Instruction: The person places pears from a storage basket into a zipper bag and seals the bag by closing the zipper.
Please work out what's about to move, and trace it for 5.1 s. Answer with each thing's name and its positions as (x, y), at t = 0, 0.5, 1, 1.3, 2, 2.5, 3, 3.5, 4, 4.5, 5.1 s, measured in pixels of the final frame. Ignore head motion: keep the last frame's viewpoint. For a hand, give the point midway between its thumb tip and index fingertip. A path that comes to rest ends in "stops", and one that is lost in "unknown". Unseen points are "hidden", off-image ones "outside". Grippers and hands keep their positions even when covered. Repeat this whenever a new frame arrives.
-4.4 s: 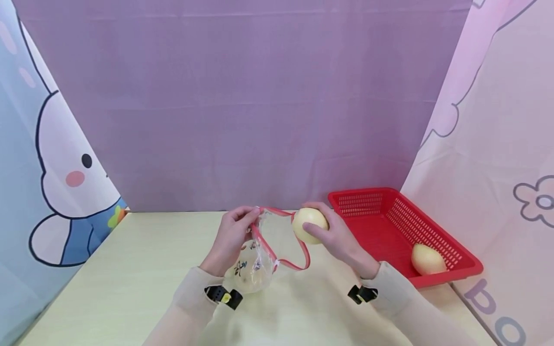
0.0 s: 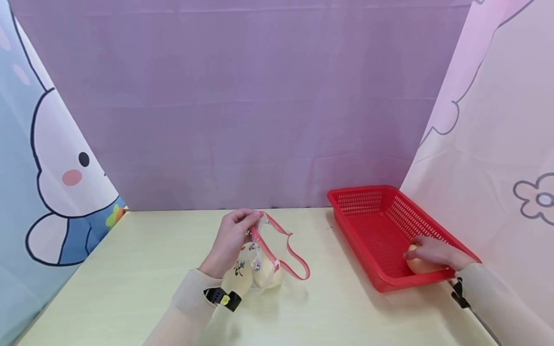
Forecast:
pale yellow pear: (424, 260) (415, 262) (409, 254) (406, 249) (398, 234) (391, 226) (374, 224) (355, 225) (335, 232) (313, 241) (294, 243)
right hand: (405, 254) (392, 262) (390, 251) (387, 244) (382, 225) (376, 216) (360, 213) (340, 216) (322, 223) (302, 229) (287, 233)

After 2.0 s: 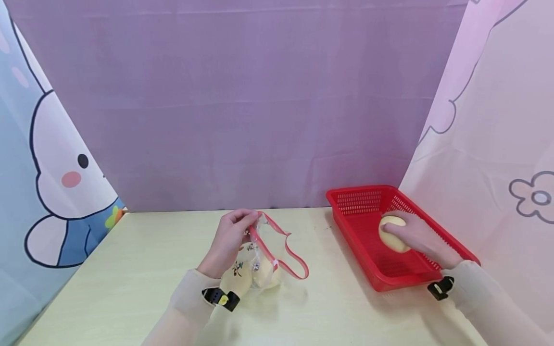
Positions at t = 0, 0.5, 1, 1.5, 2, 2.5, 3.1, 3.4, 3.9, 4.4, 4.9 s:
pale yellow pear: (396, 234) (389, 226) (371, 223) (352, 224) (332, 231) (310, 241) (292, 242) (281, 242) (283, 258) stops
right hand: (380, 224) (375, 215) (358, 213) (338, 216) (320, 222) (301, 229) (285, 233) (276, 234) (281, 240) (272, 271) (276, 266)

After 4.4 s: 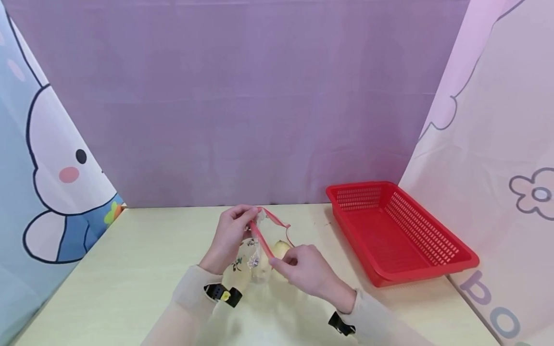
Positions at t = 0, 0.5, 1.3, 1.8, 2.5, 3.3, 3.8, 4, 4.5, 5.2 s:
clear cartoon-print zipper bag: (259, 255) (260, 255) (266, 248) (273, 241) (277, 235) (278, 235) stops
left hand: (257, 210) (254, 210) (244, 207) (231, 191) (228, 194) (231, 193) (233, 192) (234, 191) (270, 185) (319, 194)
right hand: (272, 267) (276, 262) (294, 205) (297, 195) (319, 187) (326, 189) (329, 195) (329, 196) (326, 196) (324, 196)

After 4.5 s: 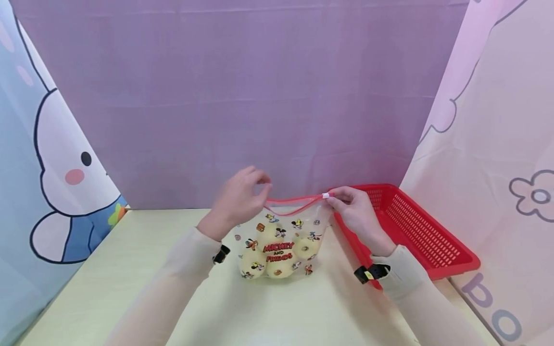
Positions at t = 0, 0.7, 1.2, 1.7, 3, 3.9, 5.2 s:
left hand: (270, 187) (318, 196) (319, 200) (321, 202) (316, 205) (300, 205) (288, 204)

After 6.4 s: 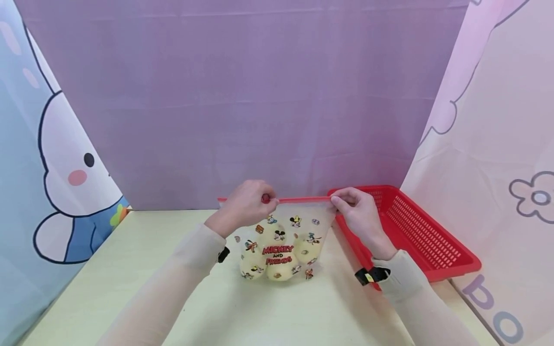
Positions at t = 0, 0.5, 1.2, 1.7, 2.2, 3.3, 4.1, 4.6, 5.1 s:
left hand: (275, 203) (272, 204) (261, 205) (258, 205) (250, 204) (237, 205) (233, 204) (229, 203) unknown

